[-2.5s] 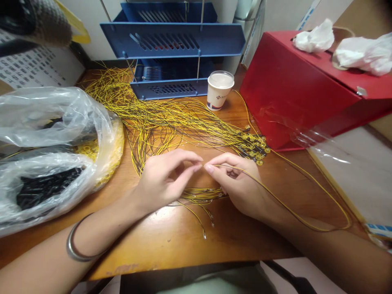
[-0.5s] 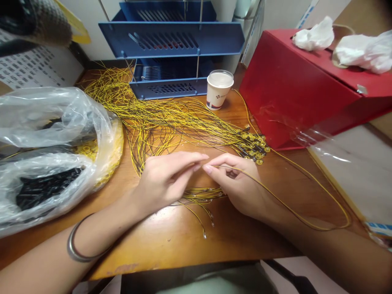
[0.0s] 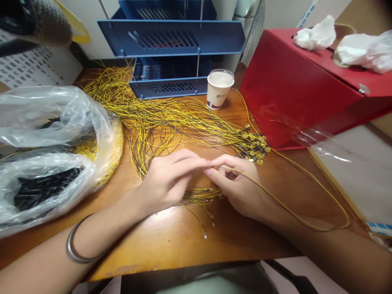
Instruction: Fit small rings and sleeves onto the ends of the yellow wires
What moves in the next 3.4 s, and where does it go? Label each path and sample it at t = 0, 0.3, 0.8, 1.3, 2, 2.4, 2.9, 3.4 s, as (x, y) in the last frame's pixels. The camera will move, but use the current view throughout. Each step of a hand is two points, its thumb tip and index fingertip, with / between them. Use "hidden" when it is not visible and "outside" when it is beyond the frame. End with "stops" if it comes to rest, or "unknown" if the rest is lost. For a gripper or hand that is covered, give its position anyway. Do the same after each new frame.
long yellow and black wire: (325, 229) (325, 229) (327, 230) (327, 230) (327, 231) (327, 231) (331, 229) (334, 227)
left hand: (194, 170)/(213, 166) (193, 165)/(210, 163) (196, 169)/(207, 162) (196, 169)/(204, 154) (195, 172)/(205, 171) (196, 172)/(207, 164) (177, 144)/(181, 134) (181, 171)/(185, 171)
right hand: (206, 169)/(205, 175) (207, 167)/(207, 173) (208, 167)/(208, 173) (208, 167)/(208, 173) (205, 172)/(206, 178) (207, 169)/(208, 174) (214, 161)/(214, 169) (219, 155)/(220, 162)

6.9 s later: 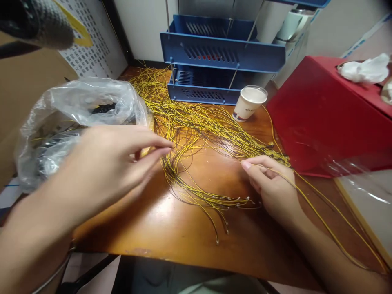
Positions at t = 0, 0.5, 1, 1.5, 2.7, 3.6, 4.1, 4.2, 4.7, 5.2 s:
long yellow and black wire: (364, 267) (357, 262) (350, 256) (361, 264) (352, 267) (350, 267) (351, 266) (351, 266) (351, 265) (350, 262)
small black sleeve: hidden (234, 155) (230, 164) (229, 161) (228, 167) stops
right hand: (243, 163)/(243, 169) (242, 158)/(244, 163) (241, 162)/(244, 169) (242, 164)/(242, 171) (242, 173)/(242, 178) (239, 173)/(239, 178) (239, 172)/(237, 176) (239, 172)/(237, 176) (239, 172)/(235, 174) (240, 170)/(240, 176)

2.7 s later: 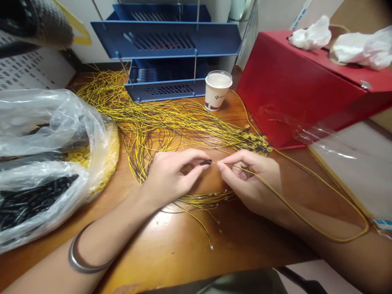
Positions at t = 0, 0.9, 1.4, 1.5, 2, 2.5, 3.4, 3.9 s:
long yellow and black wire: (342, 240) (340, 240) (340, 239) (340, 239) (340, 237) (338, 234) (339, 231) (340, 230)

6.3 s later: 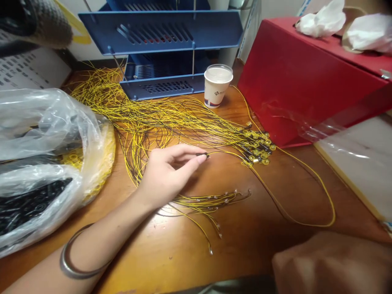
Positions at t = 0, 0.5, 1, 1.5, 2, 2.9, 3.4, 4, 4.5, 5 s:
long yellow and black wire: (318, 225) (319, 226) (319, 226) (342, 226) (353, 230) (356, 236) (357, 239) (357, 238) (355, 238) (360, 234)
small black sleeve: (205, 155) (205, 154) (207, 152) (214, 160) (215, 161) (214, 163) (219, 163) (219, 161) (217, 168) (218, 166)
left hand: (207, 159)/(209, 155) (207, 160)/(208, 155) (203, 156)/(209, 149) (208, 164)/(217, 159) (208, 165)/(219, 160) (207, 166)/(212, 166) (207, 167)/(210, 166) (200, 159)/(200, 162) (209, 172)/(209, 172) (203, 168)/(201, 179)

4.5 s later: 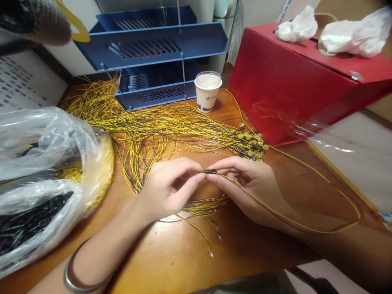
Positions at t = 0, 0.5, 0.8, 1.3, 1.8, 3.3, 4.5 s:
long yellow and black wire: (336, 230) (338, 227) (340, 224) (338, 227) (316, 221) (232, 172) (180, 164)
left hand: (202, 177)/(203, 176) (196, 173)/(196, 184) (192, 167)/(189, 181) (201, 178)/(194, 200) (191, 166)/(183, 195) (146, 136)/(143, 168) (131, 127)/(149, 137)

